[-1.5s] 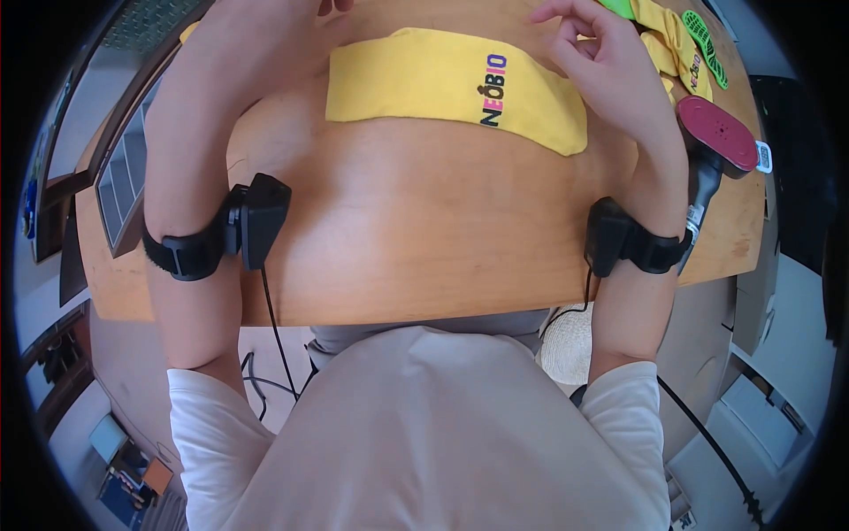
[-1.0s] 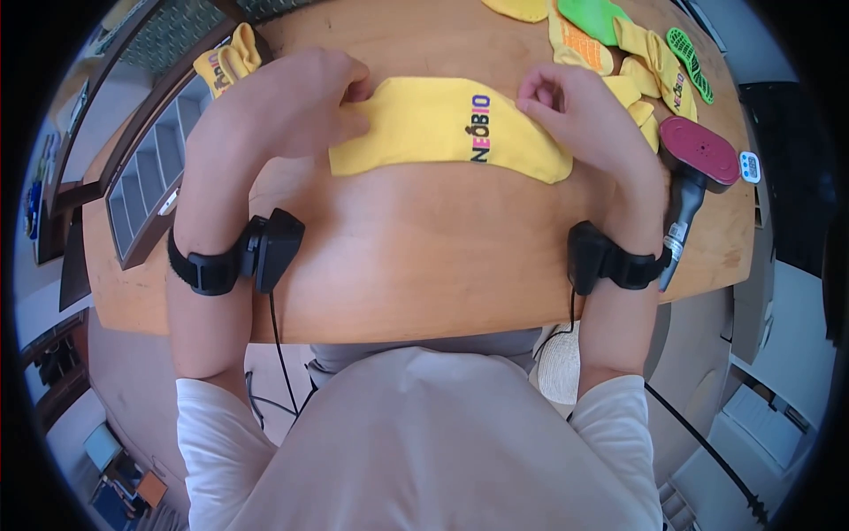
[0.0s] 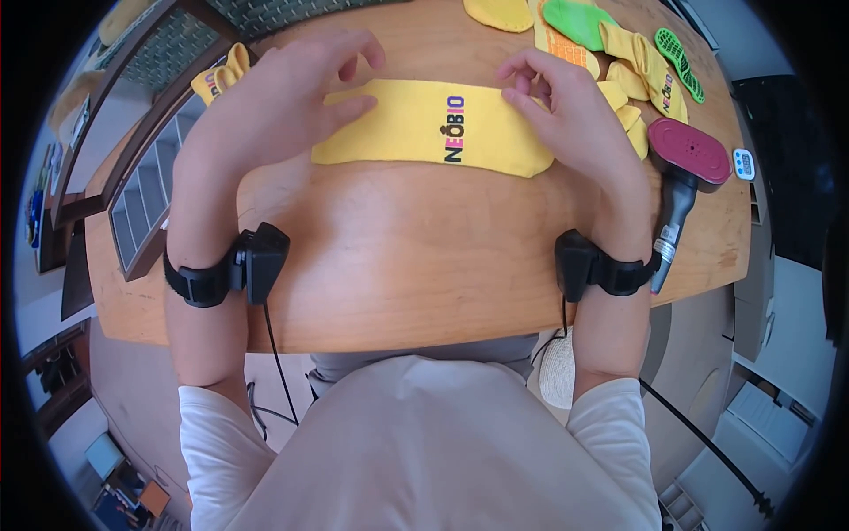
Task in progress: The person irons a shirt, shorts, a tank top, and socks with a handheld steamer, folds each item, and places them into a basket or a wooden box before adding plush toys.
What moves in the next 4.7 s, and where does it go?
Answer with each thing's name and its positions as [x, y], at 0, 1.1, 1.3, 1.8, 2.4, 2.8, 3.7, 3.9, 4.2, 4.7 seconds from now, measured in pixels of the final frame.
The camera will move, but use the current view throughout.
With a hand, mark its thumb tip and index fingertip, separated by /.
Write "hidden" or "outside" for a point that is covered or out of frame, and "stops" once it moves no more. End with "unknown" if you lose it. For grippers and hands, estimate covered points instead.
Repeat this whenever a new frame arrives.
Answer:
handheld steamer with red head: [682, 181] [682, 181] [682, 181] [682, 181] [682, 181] [682, 181] [687, 174] [667, 172] [571, 129] [435, 100]
left hand: [357, 90]/[368, 56] [400, 134]/[391, 113] [399, 133]/[391, 112] [397, 132]/[389, 112] [398, 128]/[388, 110] [398, 133]/[391, 113] [385, 135]/[383, 113] [328, 117]/[332, 100] [306, 134]/[303, 125] [293, 84]/[299, 82]
right hand: [509, 98]/[508, 79] [499, 114]/[509, 96] [498, 113]/[507, 99] [498, 107]/[511, 98] [495, 108]/[508, 97] [663, 167]/[675, 177] [661, 234]/[680, 217] [658, 238]/[684, 207] [627, 207]/[642, 166] [540, 161]/[540, 123]

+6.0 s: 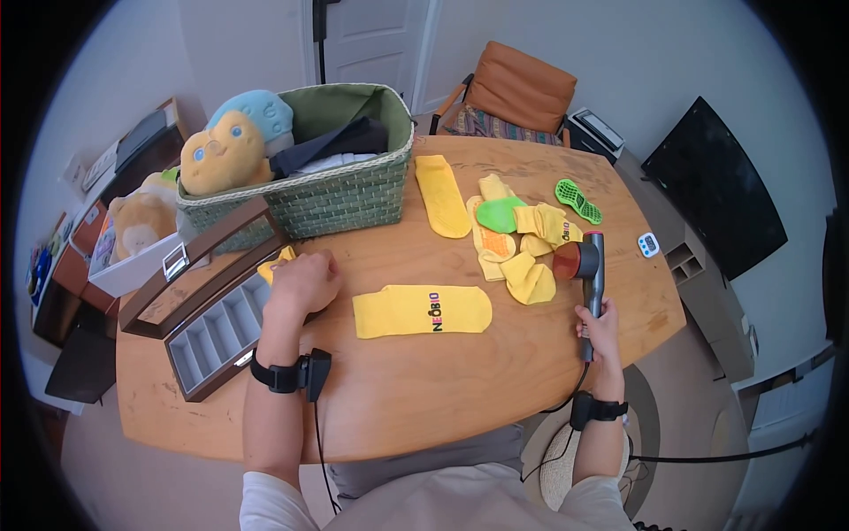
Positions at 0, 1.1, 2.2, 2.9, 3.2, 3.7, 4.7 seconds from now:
yellow sock with NEOBIO logo: [422, 309] [422, 309] [407, 305] [431, 300] [426, 312] [428, 355] [429, 330]
plain yellow sock: [442, 196] [434, 189] [436, 358] [447, 375] stops
left hand: [331, 277]/[328, 273] [334, 283]/[329, 274] [361, 291]/[357, 276] [409, 303]/[391, 296] [439, 307]/[419, 304] [392, 365]/[378, 362] [414, 303]/[403, 297]
right hand: [578, 305]/[591, 301] [454, 239]/[449, 223] [485, 350]/[493, 357] [480, 296]/[485, 276] [476, 303]/[448, 309] [497, 337]/[498, 314] [442, 270]/[442, 255]

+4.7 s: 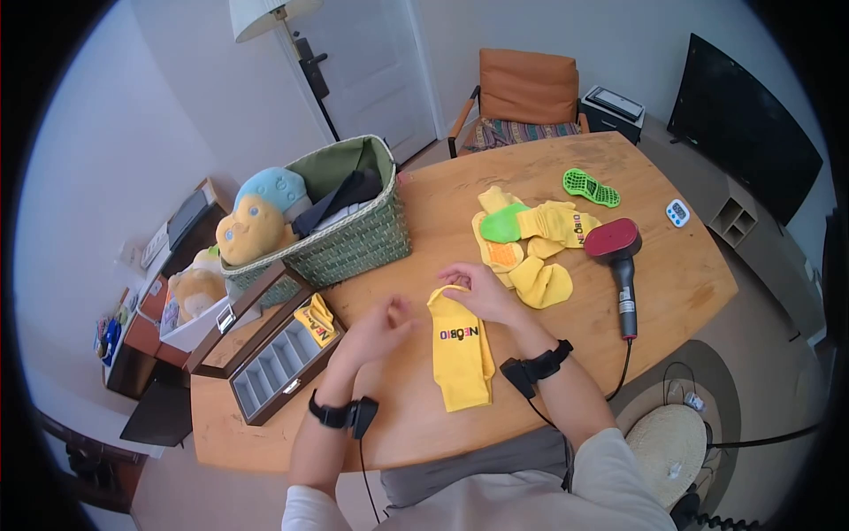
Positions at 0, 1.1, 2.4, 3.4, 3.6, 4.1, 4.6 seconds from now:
yellow sock with NEOBIO logo: [459, 348] [461, 346] [458, 343] [451, 341] [450, 344] [450, 338] [445, 335]
plain yellow sock: [487, 361] [487, 354] [484, 345] [473, 339] [472, 340] [472, 340] hidden
left hand: [418, 326]/[410, 322] [432, 303]/[430, 293] [433, 309]/[432, 299] [434, 320]/[433, 307] [432, 325]/[432, 313] [430, 329]/[428, 310] [434, 324]/[422, 315]
right hand: [443, 292]/[443, 279] [458, 292]/[461, 282] [455, 303]/[457, 292] [449, 314]/[452, 300] [449, 315]/[453, 302] [448, 322]/[454, 304] [448, 325]/[451, 306]

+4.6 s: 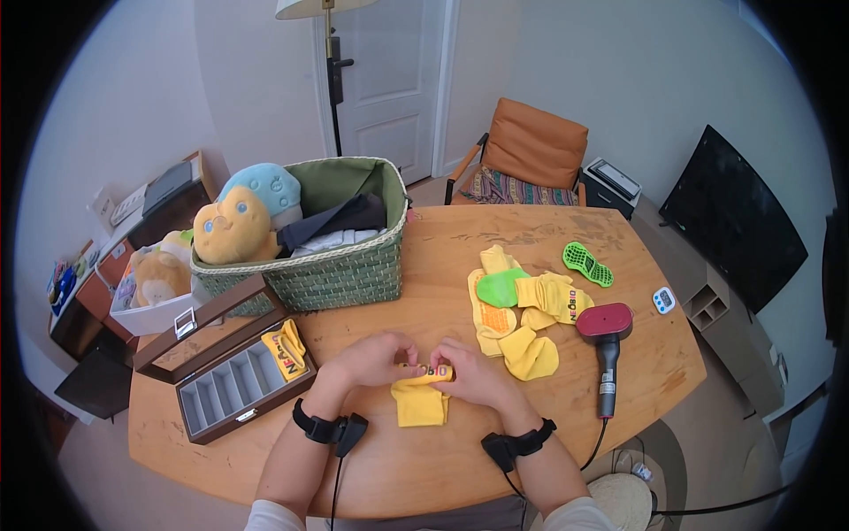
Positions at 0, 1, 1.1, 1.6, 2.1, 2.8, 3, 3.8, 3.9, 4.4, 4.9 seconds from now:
yellow sock with NEOBIO logo: [422, 390] [423, 374] [425, 376] [427, 376] [428, 369] [424, 356] [420, 360] [336, 352] [277, 347] [264, 361] [266, 361]
left hand: [418, 382]/[406, 369] [413, 381]/[409, 361] [414, 384]/[409, 366] [419, 384]/[412, 365] [423, 386]/[422, 352] [427, 378]/[417, 346] [430, 384]/[426, 355] [338, 359]/[335, 349] [275, 349]/[264, 352] [265, 354]/[260, 368] [260, 350]/[246, 340]
right hand: [432, 384]/[438, 365] [436, 376]/[440, 359] [437, 380]/[441, 362] [432, 386]/[438, 363] [444, 368]/[439, 350] [428, 368]/[428, 348] [431, 367]/[429, 345] [443, 350]/[441, 342] [441, 351]/[441, 343] [433, 359]/[435, 350] [428, 366]/[430, 357]

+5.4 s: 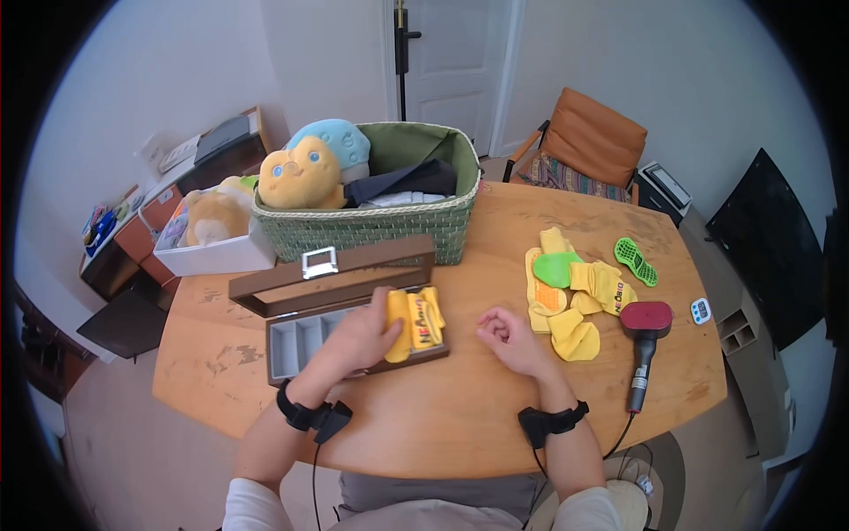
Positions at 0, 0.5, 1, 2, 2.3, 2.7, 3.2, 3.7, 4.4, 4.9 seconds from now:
yellow sock with NEOBIO logo: [397, 324] [462, 319] [463, 301] hidden hidden [443, 301] [457, 324] [458, 325] [454, 313] [442, 313]
wooden compartment box with glass lid: [348, 327] [411, 323] [404, 321] stops
rolled yellow socks with logo: [424, 319] [487, 316] [484, 317] [481, 322] [482, 317] [482, 317] [479, 319] [483, 318] [484, 315] [470, 312]
left hand: [400, 321]/[386, 292] [466, 340]/[465, 299] [467, 341]/[474, 303] [461, 333]/[471, 303] [472, 339]/[476, 304] [480, 340]/[479, 305] [438, 331]/[442, 307] [440, 339]/[440, 322] [477, 356]/[486, 323] [462, 357]/[474, 337]
right hand: [478, 335]/[480, 327] [490, 322]/[498, 309] [493, 318]/[494, 303] [493, 320]/[488, 304] [492, 321]/[487, 308] [491, 326]/[485, 314] [494, 323]/[486, 313] [498, 323]/[493, 305] [510, 303]/[510, 302] [536, 317]/[548, 302]

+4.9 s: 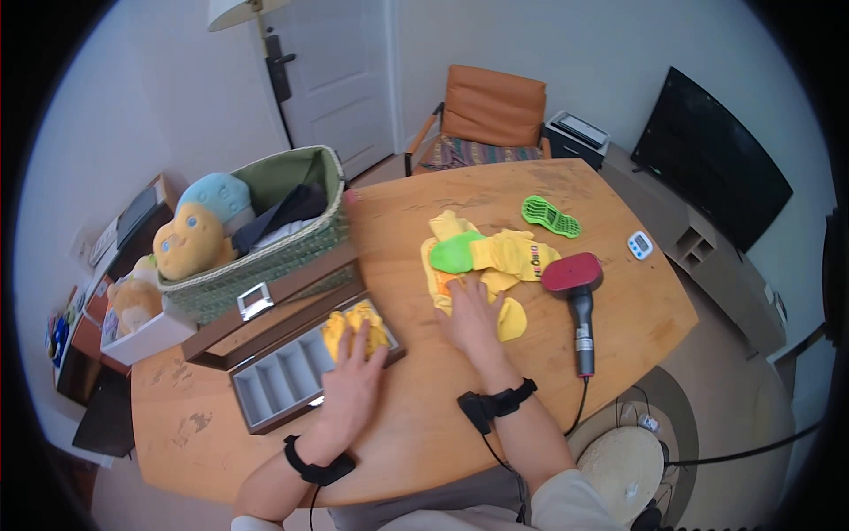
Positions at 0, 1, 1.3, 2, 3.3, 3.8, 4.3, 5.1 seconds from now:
yellow sock with NEOBIO logo: [338, 336] [232, 359] stops
wooden compartment box with glass lid: [302, 356] [213, 365] stops
rolled yellow socks with logo: [367, 327] [253, 351] stops
yellow sock with orange sole: [444, 281] [376, 340] [377, 341] [378, 332] [375, 343] [373, 340] [380, 356] [368, 358]
yellow sock with NEOBIO logo: [509, 319] [509, 319] [509, 319] [509, 319] [509, 319] [509, 319] [509, 319] [484, 316]
left hand: [373, 373]/[377, 351] [373, 356]/[360, 332] [375, 355]/[370, 344] [368, 347]/[366, 340] [371, 345]/[362, 350] [370, 344]/[362, 337] [365, 361]/[368, 349] [360, 359]/[369, 314]
right hand: [445, 309]/[453, 291] [381, 362]/[370, 348] [388, 350]/[385, 338] [391, 322]/[393, 314] unknown

